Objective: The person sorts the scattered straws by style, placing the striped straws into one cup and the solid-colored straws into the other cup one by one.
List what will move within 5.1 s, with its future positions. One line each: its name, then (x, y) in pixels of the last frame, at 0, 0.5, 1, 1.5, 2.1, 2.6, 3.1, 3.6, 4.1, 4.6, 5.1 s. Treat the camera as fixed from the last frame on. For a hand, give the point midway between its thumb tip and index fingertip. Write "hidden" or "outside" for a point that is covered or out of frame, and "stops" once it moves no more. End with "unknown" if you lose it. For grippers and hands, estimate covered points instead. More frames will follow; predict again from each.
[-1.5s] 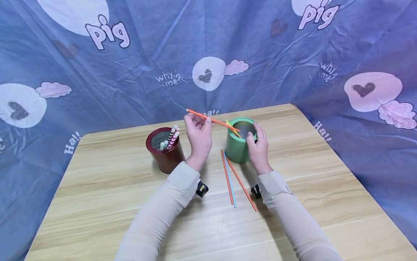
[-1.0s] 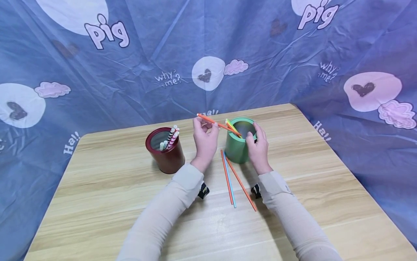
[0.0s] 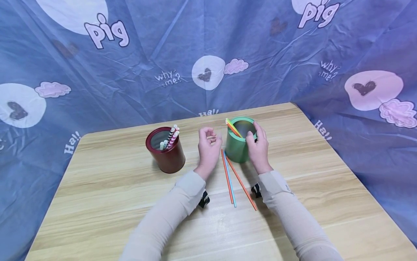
light blue straw: (230, 178) (230, 178) (230, 178) (230, 178) (229, 180) (226, 179) (223, 177) (220, 175) (217, 158) (217, 142) (214, 126)
left hand: (221, 134) (225, 152) (227, 160) (228, 163) (229, 165) (229, 162) (226, 158) (221, 156) (216, 142) (214, 125) (207, 111)

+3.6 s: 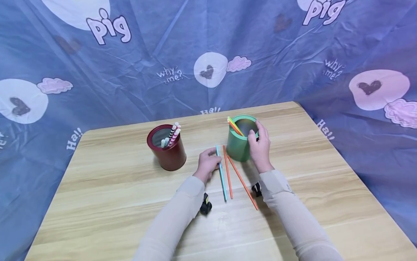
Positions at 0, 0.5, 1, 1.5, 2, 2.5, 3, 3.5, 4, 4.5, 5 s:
light blue straw: (221, 173) (219, 156) (218, 140) (215, 124) (211, 117) (216, 118) (226, 125) (236, 131) (242, 133) stops
left hand: (223, 155) (218, 141) (215, 123) (209, 109) (202, 106) (208, 109) (218, 116) (229, 127) (228, 139) (229, 155) (230, 159)

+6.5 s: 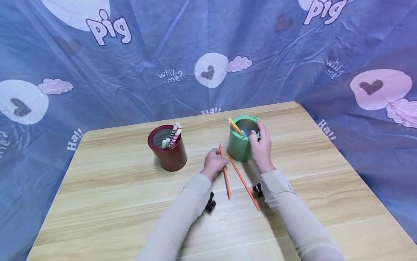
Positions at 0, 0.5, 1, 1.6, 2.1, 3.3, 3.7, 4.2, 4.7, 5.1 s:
orange straw: (225, 171) (223, 169) (223, 157) (220, 142) (216, 125) (219, 120) (226, 123) (238, 130) hidden hidden
left hand: (228, 158) (225, 156) (223, 144) (220, 129) (211, 114) (217, 114) (225, 118) (230, 124) (230, 141) (237, 158)

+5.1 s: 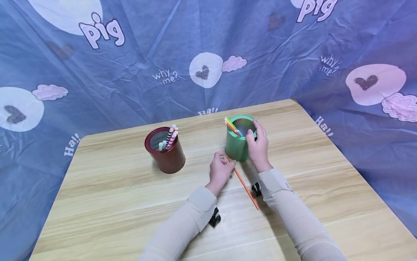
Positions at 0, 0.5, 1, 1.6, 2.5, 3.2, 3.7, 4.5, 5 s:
orange straw: (242, 183) (243, 182) (231, 184) (225, 185) (218, 175) (215, 160) (214, 147) (209, 119) (218, 118)
left hand: (234, 158) (237, 163) (230, 165) (231, 167) (221, 163) (214, 143) (211, 131) (205, 111) (213, 113)

